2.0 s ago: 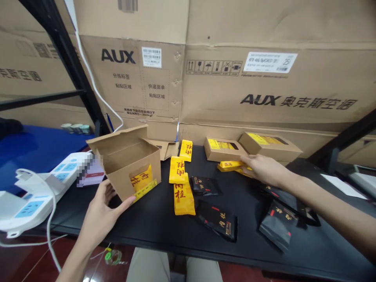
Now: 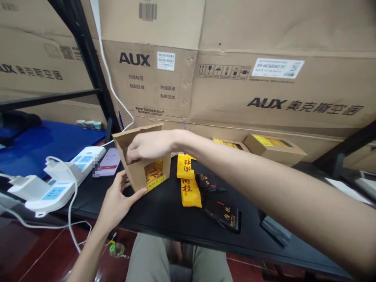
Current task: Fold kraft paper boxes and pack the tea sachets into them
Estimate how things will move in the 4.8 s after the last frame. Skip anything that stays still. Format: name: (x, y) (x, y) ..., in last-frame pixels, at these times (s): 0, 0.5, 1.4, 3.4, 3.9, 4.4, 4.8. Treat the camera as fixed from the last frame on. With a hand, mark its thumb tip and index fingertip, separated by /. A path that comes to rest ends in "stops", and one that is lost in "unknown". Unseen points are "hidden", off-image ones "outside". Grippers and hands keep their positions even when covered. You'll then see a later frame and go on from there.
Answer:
yellow tea sachet: (255, 170) (255, 170) (250, 169) hidden hidden hidden (153, 168)
right hand: (133, 160)/(136, 169) (246, 163)/(244, 166) (237, 178)/(231, 173) unknown

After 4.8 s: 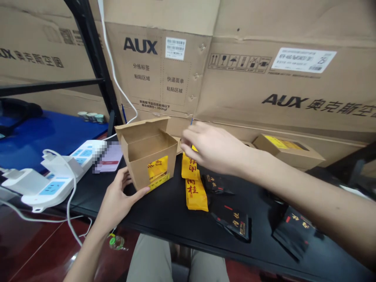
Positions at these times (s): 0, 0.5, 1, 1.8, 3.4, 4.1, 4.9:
kraft window box with yellow label: (149, 157) (148, 157) (146, 157) (148, 158) (147, 165) (148, 160) (144, 160)
yellow tea sachet: (190, 167) (190, 167) (190, 167) (199, 145) (156, 180) (155, 165) hidden
yellow tea sachet: (196, 193) (196, 193) (193, 196) (194, 195) (194, 195) (192, 194) (224, 163)
right hand: (182, 147)/(185, 148) (199, 209)/(197, 195) (199, 212)/(199, 201) (206, 145)/(204, 145) (131, 164)/(141, 175) (184, 182)/(183, 169) (232, 158)/(235, 157)

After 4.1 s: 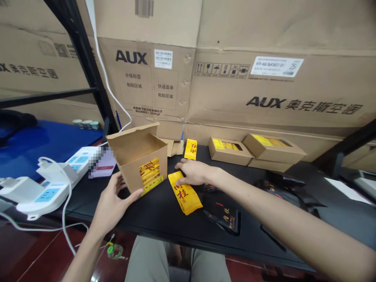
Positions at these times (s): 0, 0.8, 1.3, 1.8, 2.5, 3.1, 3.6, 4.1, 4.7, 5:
yellow tea sachet: (185, 193) (214, 162) (210, 162) (215, 158) (136, 152) (140, 153) (137, 157) stops
right hand: (177, 183)/(177, 170) (221, 157)/(225, 156) (221, 165)/(218, 165) (225, 159)/(224, 158) (153, 141)/(141, 134) (162, 145)/(157, 146) (147, 145)/(142, 146) (135, 129)/(142, 142) (189, 160)/(191, 156) (192, 158)/(192, 159)

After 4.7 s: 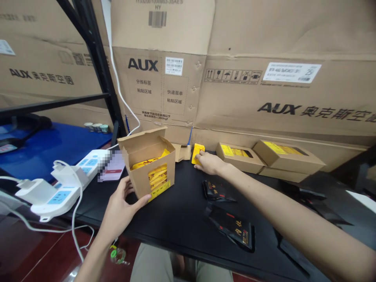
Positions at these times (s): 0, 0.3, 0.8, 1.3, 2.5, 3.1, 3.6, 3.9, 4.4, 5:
kraft window box with yellow label: (150, 168) (149, 167) (149, 168) (151, 170) (150, 168) (155, 169) (159, 168) (160, 171) (161, 171) (168, 171)
yellow tea sachet: (198, 154) (199, 152) (204, 157) (183, 128) (141, 162) (152, 160) (152, 160) hidden hidden hidden
left hand: (148, 192)/(138, 176) (148, 192)/(137, 176) (149, 193)/(137, 178) (150, 193)/(138, 178) (147, 188)/(137, 168) (145, 173)/(134, 153) (145, 161)/(139, 151) (144, 156)/(135, 140) (143, 164)/(148, 155) (161, 173)/(168, 156)
right hand: (196, 166)/(198, 162) (200, 164)/(199, 164) (213, 152)/(212, 152) (203, 123)/(198, 120) (134, 180)/(141, 163) (163, 148)/(162, 129) (176, 140)/(175, 131) (177, 151)/(178, 148) (176, 161)/(178, 159) (178, 174)/(180, 160)

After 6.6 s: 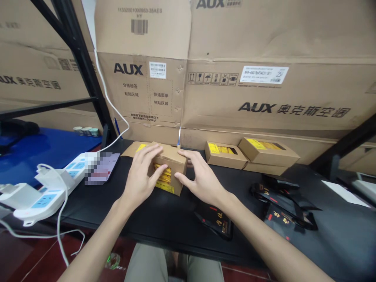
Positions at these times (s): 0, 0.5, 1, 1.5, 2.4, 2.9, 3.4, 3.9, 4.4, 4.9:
kraft window box with yellow label: (166, 169) (162, 168) (160, 167) (162, 168) (206, 146) (230, 146) (228, 142) stops
kraft window box with yellow label: (136, 149) (136, 149) (136, 149) (136, 149) (136, 149) (157, 150) (173, 149) (185, 148) (201, 143) (193, 148)
left hand: (164, 164)/(163, 149) (161, 165)/(157, 152) (159, 165)/(161, 156) (160, 166)/(163, 159) (157, 160)/(155, 151) (156, 161)/(159, 157) (168, 165)/(179, 163) (181, 178)/(192, 175) (174, 148)/(168, 132) (170, 158)/(167, 145)
right hand: (177, 174)/(177, 153) (172, 159)/(168, 153) (173, 156)/(169, 154) (172, 168)/(169, 160) (219, 144)/(224, 145) (235, 152)/(242, 157) (212, 156)/(211, 160) (198, 168)/(199, 160) (209, 166)/(208, 158) (210, 162)/(207, 152)

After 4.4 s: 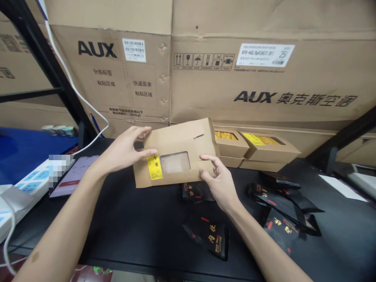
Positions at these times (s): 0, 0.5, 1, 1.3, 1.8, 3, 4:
kraft window box with yellow label: (175, 154) (163, 167) (173, 161) (169, 152) (175, 154) (173, 149) (176, 153)
left hand: (157, 149)/(151, 129) (154, 160)/(151, 144) (164, 164)/(166, 153) (160, 151)/(162, 152) (159, 157)/(167, 139) (158, 173)/(166, 143) (163, 175)/(168, 144)
right hand: (200, 169)/(199, 158) (201, 164)/(198, 151) (196, 168)/(195, 159) (195, 169)/(206, 147) (194, 177)/(204, 159) (194, 178)/(187, 159) (192, 176)/(187, 159)

